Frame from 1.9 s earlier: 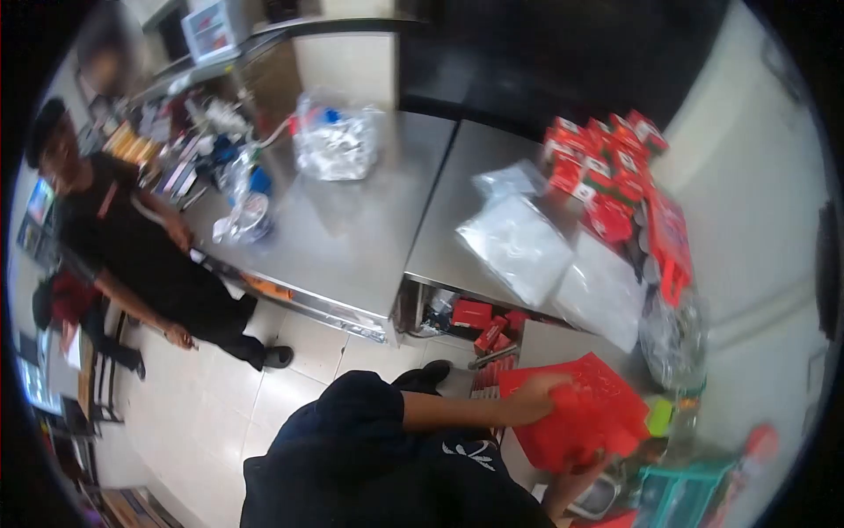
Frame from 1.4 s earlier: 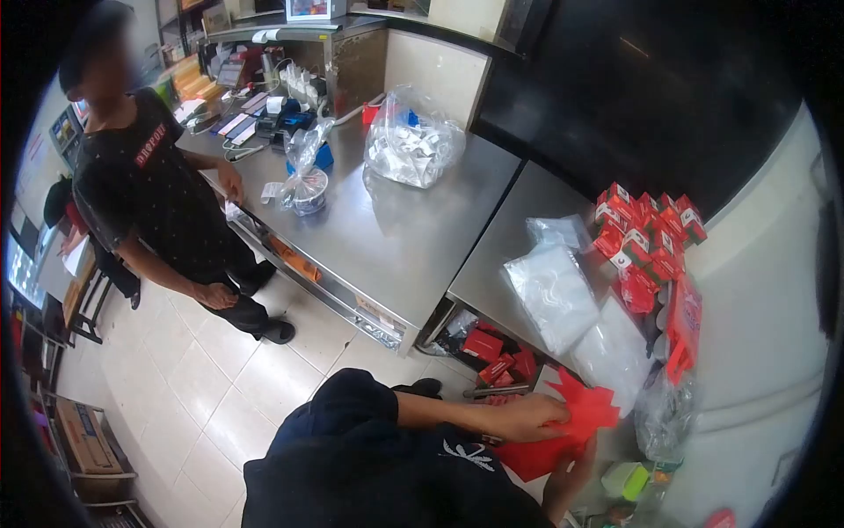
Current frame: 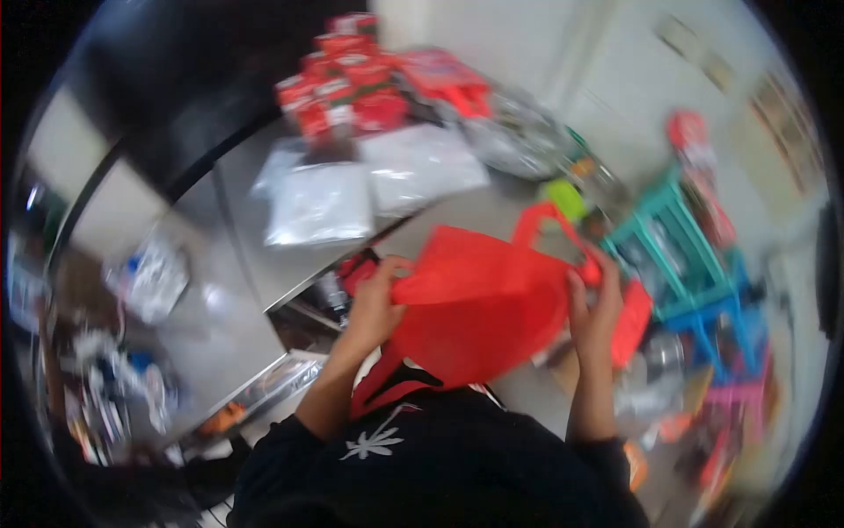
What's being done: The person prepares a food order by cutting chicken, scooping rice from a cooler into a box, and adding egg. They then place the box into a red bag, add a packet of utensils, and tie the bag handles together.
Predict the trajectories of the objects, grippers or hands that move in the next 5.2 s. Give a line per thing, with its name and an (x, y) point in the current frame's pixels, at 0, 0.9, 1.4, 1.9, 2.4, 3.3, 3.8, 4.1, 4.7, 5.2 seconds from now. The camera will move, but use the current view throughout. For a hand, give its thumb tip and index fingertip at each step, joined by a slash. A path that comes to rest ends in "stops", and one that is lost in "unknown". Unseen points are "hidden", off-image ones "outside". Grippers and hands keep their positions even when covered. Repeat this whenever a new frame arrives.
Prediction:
red fabric tote bag: (477, 306) (422, 281) (436, 254) (499, 239) (486, 217) (524, 286) (502, 270) (481, 261) (527, 239) (527, 240)
red food box: (628, 337) (628, 337) (629, 329) (550, 263) hidden hidden hidden hidden hidden hidden
red food box: (636, 301) (636, 301) (636, 301) (636, 301) (636, 301) (636, 301) (636, 301) (636, 301) (630, 300) (658, 222)
left hand: (411, 302)/(409, 262) (432, 193)/(429, 217) (475, 180)/(462, 190) (534, 183)/(522, 190) (528, 236)/(528, 246) (484, 270)/(494, 283) (503, 270)/(516, 295) (459, 269)/(464, 279) (503, 204)/(503, 199) (477, 253)/(499, 233)
right hand: (576, 278)/(594, 252) (615, 315)/(655, 322) (625, 322)/(663, 322) (540, 291)/(566, 243) (457, 269)/(486, 256) (494, 258)/(514, 255) (473, 231)/(489, 223) (477, 226)/(474, 224) (621, 294)/(661, 301) (661, 246)/(702, 217)

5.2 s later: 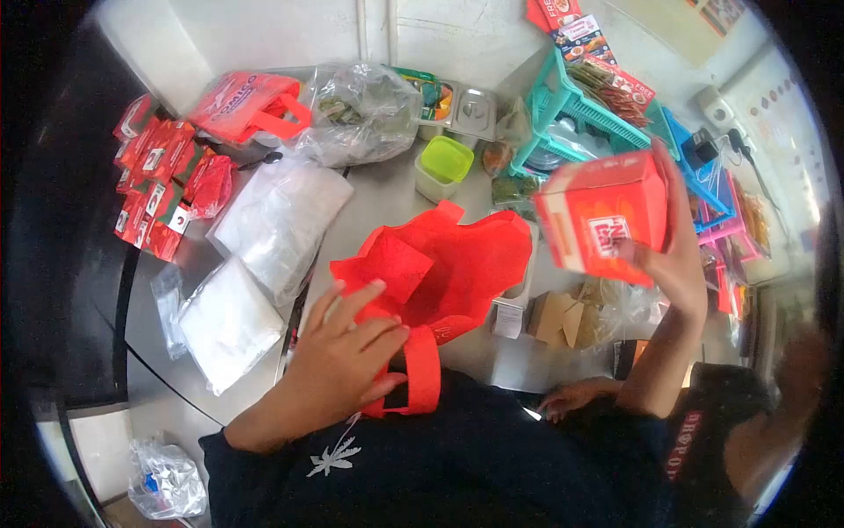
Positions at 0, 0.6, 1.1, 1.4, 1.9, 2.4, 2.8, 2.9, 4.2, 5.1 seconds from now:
red fabric tote bag: (435, 275) (418, 279) (427, 290) (425, 300) (414, 300) (414, 300) (414, 300) (414, 300) (399, 282) (422, 285)
red food box: (604, 218) (447, 280) hidden hidden hidden hidden hidden hidden hidden hidden
brown kraft takeaway box: (557, 318) (557, 318) (557, 318) (560, 321) (563, 315) (604, 313) (604, 313) (604, 313) (507, 318) (407, 279)
white paper receipt: (509, 319) (509, 319) (509, 319) (509, 319) (509, 319) (504, 332) (492, 332) (490, 334) hidden hidden
left hand: (394, 370)/(401, 337) (407, 375)/(406, 341) (440, 352)/(431, 319) (420, 347)/(408, 325) (510, 344)/(508, 355) (494, 344)/(494, 336) (482, 350)/(487, 327) (483, 349)/(487, 325) (422, 310)/(407, 269) (361, 259)/(369, 225)
right hand: (616, 245)/(648, 151) (441, 320)/(440, 273) (459, 351)/(468, 332) (555, 347)/(559, 307) (544, 308)/(558, 275) (519, 269)/(529, 262) (533, 273)/(543, 274) (531, 277)/(540, 277) (546, 381)/(517, 222) (411, 311)/(417, 241)

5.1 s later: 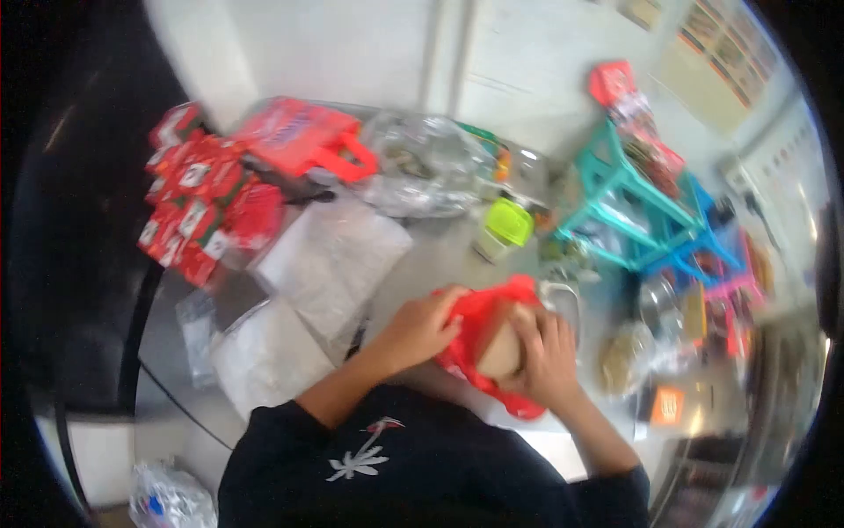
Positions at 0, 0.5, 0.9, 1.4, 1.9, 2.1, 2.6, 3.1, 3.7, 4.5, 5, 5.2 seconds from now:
red fabric tote bag: (481, 341) (491, 343) (505, 351) (490, 353) (497, 342) (426, 303) stops
brown kraft takeaway box: (504, 343) (488, 355) (468, 332) (468, 332) (468, 332) (468, 332) hidden hidden hidden hidden hidden hidden
plastic-wrapped pack of red bags: (301, 139) (301, 139) (301, 139) (301, 139) (301, 139) (301, 139) (283, 116) (320, 89) (318, 87) (243, 114) stops
bunch of wrapped black plastic spoons: hidden hidden hidden hidden hidden hidden hidden (242, 125) (247, 87) (277, 122) (259, 167) (263, 147)
single wrapped black plastic spoon: hidden hidden hidden hidden hidden hidden hidden hidden hidden (284, 133) (258, 187) (242, 198)
left hand: (458, 322)/(467, 291) (475, 326)/(472, 310) (474, 321)/(474, 313) (424, 295)/(421, 299) (411, 289)/(412, 270) (333, 183)/(329, 174) (286, 100)/(285, 102) (270, 129)/(270, 129) (243, 97)/(241, 98) (264, 162)/(262, 168) (242, 184)/(250, 178) (234, 197)/(243, 194)
right hand: (500, 370)/(520, 311) (500, 364)/(513, 319) (546, 378)/(557, 366) (583, 351)/(584, 360) (574, 333)/(578, 336) (576, 313)/(582, 303) (325, 139)/(311, 120) (338, 80)/(338, 70) (357, 89)/(355, 73) (278, 128)/(280, 120) (250, 168)/(251, 158) (261, 153)/(261, 146)

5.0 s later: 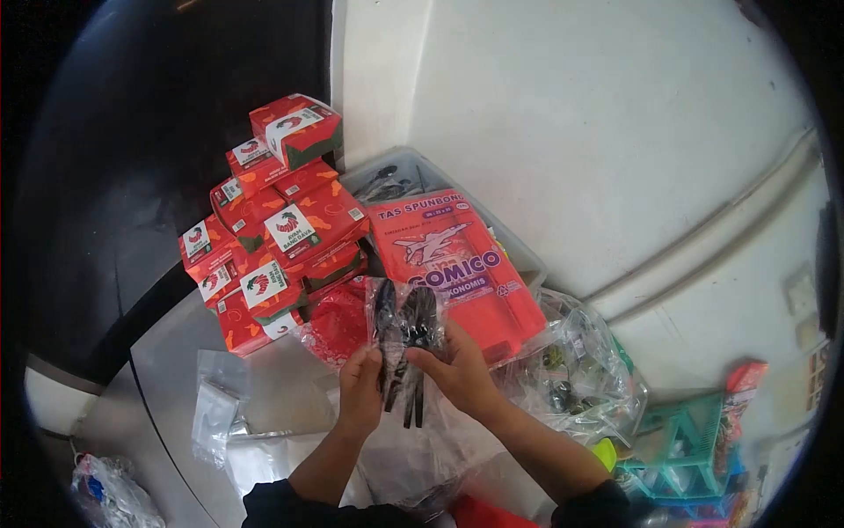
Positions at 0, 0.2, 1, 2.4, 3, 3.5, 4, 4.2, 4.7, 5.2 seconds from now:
plastic-wrapped pack of red bags: (451, 271) (451, 271) (501, 258) (478, 299) (478, 280) stops
bunch of wrapped black plastic spoons: (418, 346) (446, 336) (584, 251) (535, 416) outside hidden outside outside stops
single wrapped black plastic spoon: (385, 330) (352, 322) (387, 409) stops
left hand: (378, 348)/(393, 342) (353, 346)/(367, 349) (418, 263)/(414, 261) outside outside unknown
right hand: (410, 352)/(411, 323) (439, 342)/(437, 317) (569, 268)/(577, 258) (537, 411)/(535, 378) outside unknown

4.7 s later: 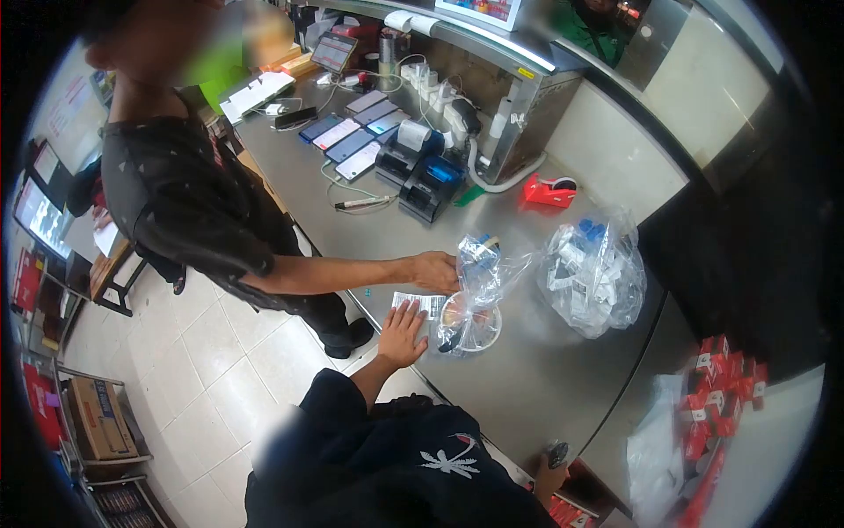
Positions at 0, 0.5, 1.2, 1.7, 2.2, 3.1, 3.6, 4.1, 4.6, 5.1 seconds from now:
bunch of wrapped black plastic spoons: (558, 455) (557, 457) (556, 461) outside hidden outside outside outside hidden hidden
left hand: (425, 340)/(423, 312) (426, 340)/(422, 313) (431, 363)/(427, 356) (581, 504)/(574, 503) outside unknown
right hand: (543, 456)/(557, 460) (542, 457)/(563, 460) (544, 460)/(560, 458) outside unknown

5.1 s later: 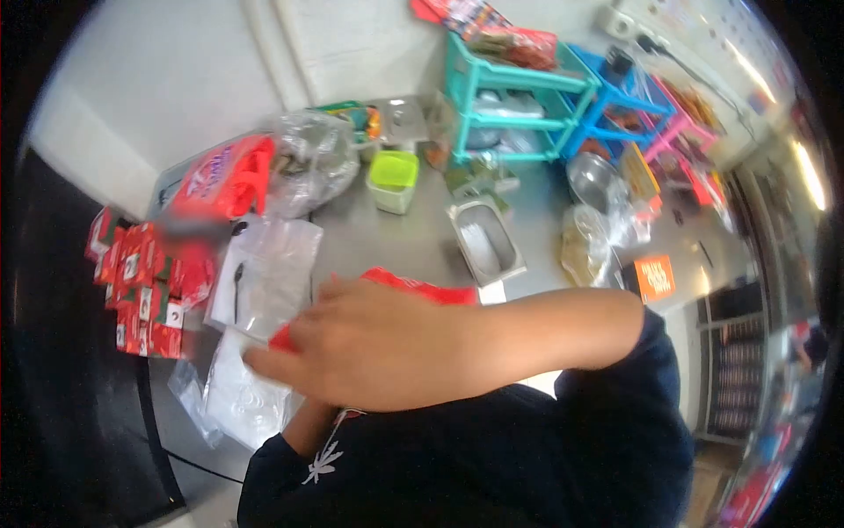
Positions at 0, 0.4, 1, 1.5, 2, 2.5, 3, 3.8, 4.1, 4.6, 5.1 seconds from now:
red fabric tote bag: (409, 301) (409, 329) (386, 337) (388, 345) (372, 345) (378, 340) (398, 311) (402, 308) (394, 302) stops
left hand: (399, 321)/(376, 278) (387, 296)/(385, 277) (422, 316)/(402, 298) (431, 285)/(418, 271) (391, 289)/(385, 283) (409, 276)/(407, 274) (438, 287)/(437, 278) (413, 289)/(413, 272) (417, 270)/(422, 255) (414, 268)/(422, 258) (412, 266)/(410, 261)
right hand: (339, 376)/(282, 350) (494, 320)/(523, 230) (378, 339)/(377, 308) (449, 336)/(427, 303) (500, 221)/(495, 232) (473, 244)/(473, 244) (469, 249)/(468, 244) (432, 292)/(430, 271) (437, 284)/(433, 267) (401, 303)/(411, 288) (420, 290)/(423, 281)

